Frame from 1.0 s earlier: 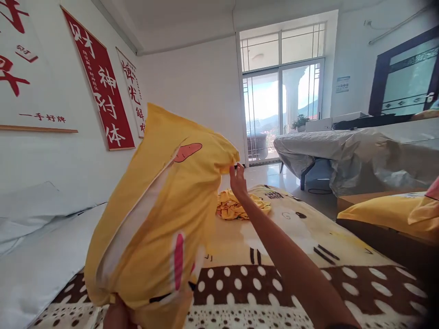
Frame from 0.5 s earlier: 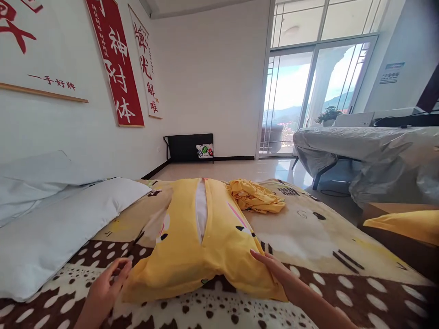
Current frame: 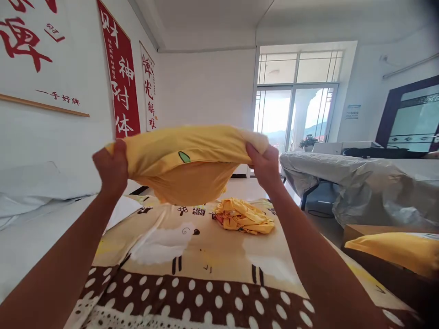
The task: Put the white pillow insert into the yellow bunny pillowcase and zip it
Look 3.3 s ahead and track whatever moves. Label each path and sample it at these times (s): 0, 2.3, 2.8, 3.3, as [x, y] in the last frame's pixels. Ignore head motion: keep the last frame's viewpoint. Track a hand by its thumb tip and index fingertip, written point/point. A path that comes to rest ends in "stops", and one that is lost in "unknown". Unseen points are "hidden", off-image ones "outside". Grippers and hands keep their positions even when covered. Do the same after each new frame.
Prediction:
yellow bunny pillowcase with white pillow inside: [189, 163] hidden [170, 145] [181, 219]

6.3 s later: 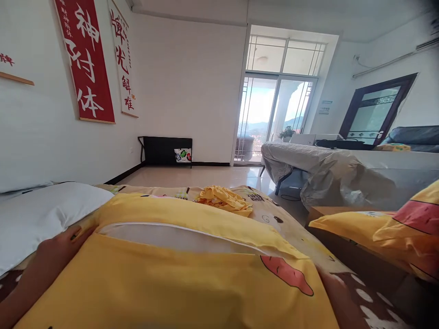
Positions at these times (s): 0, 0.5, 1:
yellow bunny pillowcase with white pillow inside: [185, 260] [180, 268] [176, 261]

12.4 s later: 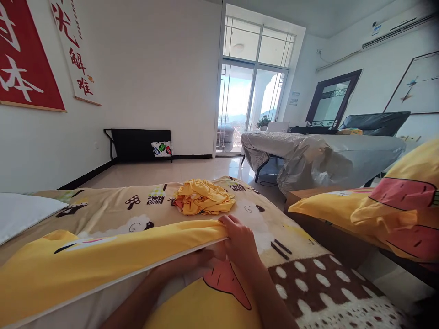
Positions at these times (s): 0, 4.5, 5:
yellow bunny pillowcase with white pillow inside: [127, 272] outside outside
right hand: [229, 236]/[217, 227] [248, 215]/[254, 223] [269, 192]/[268, 200]

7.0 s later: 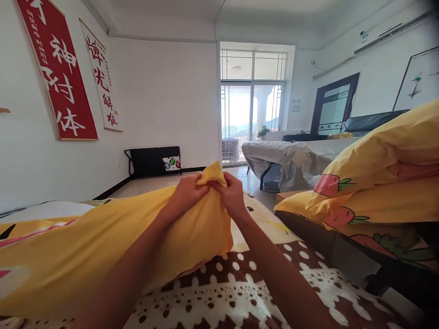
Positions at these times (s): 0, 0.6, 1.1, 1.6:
yellow bunny pillowcase with white pillow inside: [117, 247] [120, 233] [108, 247] [106, 245]
left hand: [210, 186]/[206, 188] [206, 168]/[201, 175] [165, 170]/[152, 177] [162, 167]/[160, 172]
right hand: [210, 180]/[211, 180] [178, 230]/[169, 231] [180, 255]/[177, 250] [182, 267]/[175, 254]

